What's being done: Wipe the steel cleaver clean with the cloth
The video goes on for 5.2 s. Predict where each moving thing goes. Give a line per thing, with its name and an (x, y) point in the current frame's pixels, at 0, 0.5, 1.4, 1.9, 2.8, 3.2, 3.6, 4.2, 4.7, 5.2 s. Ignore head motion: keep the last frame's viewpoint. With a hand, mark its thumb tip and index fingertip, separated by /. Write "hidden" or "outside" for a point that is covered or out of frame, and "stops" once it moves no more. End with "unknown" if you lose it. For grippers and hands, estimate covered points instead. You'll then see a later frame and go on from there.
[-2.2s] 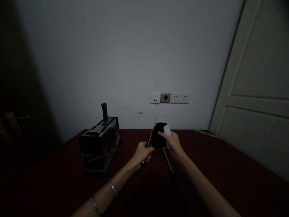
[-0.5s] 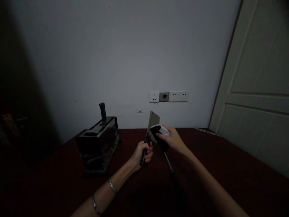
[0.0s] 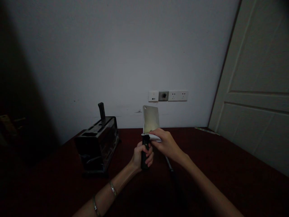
steel cleaver with black handle: (149, 129) (149, 128) (150, 129) (151, 129) (151, 131) (150, 132) (155, 135) (151, 132) (150, 131) (149, 130)
black and white cloth: (152, 139) (152, 141) (152, 141) (152, 142) (171, 128) (174, 126) (177, 125) (177, 125) (151, 147) (151, 146)
left hand: (147, 152)/(148, 148) (148, 152)/(147, 152) (149, 152)/(146, 155) (150, 152)/(148, 155) (153, 141)/(150, 147) (148, 135)/(151, 141) (148, 137)/(153, 144) (145, 138)/(145, 145) (144, 140)/(141, 148) (144, 138)/(142, 145)
right hand: (153, 140)/(146, 139) (153, 142)/(146, 141) (153, 143)/(146, 142) (154, 143)/(146, 143) (170, 128)/(165, 127) (173, 125)/(169, 124) (176, 123)/(172, 121) (177, 126)/(172, 121) (156, 146)/(147, 141) (154, 146)/(145, 140)

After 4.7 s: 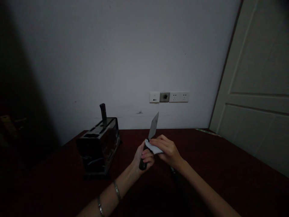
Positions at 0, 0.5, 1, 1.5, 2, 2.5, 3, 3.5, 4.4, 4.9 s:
steel cleaver with black handle: (152, 132) (151, 131) (151, 132) (153, 131) (156, 134) (154, 135) (156, 131) (150, 131) (148, 135) (146, 135)
black and white cloth: (154, 148) (153, 147) (162, 141) (167, 140) (179, 129) (175, 129) (159, 139) (153, 144) (153, 148) (154, 147)
left hand: (146, 141)/(143, 150) (145, 139)/(144, 146) (148, 140)/(146, 147) (153, 140)/(153, 146) (153, 144)/(152, 149) (156, 150)/(152, 149) (156, 150)/(152, 147) (153, 152)/(149, 145) (156, 155)/(151, 151) (155, 154)/(150, 152)
right hand: (158, 148)/(149, 143) (156, 148)/(148, 142) (160, 136)/(160, 138) (164, 134)/(165, 135) (180, 124)/(183, 128) (174, 125)/(174, 128) (160, 139)/(155, 137) (153, 147)/(148, 146) (153, 151)/(148, 150) (156, 149)/(151, 150)

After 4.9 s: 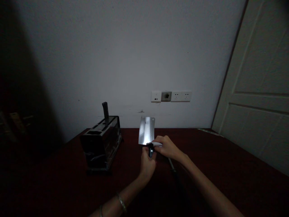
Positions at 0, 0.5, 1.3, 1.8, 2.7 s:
steel cleaver with black handle: (147, 134) (147, 134) (141, 129) (141, 128) (152, 131)
black and white cloth: (154, 145) (155, 145) (156, 145) (143, 178) (153, 185)
left hand: (156, 152)/(151, 151) (156, 152)/(151, 150) (149, 142)/(146, 141) (148, 140)/(145, 140) (149, 146)/(150, 146)
right hand: (157, 147)/(152, 148) (157, 147)/(153, 148) (161, 147)/(157, 148) (138, 189)/(141, 172) (187, 145)/(184, 145)

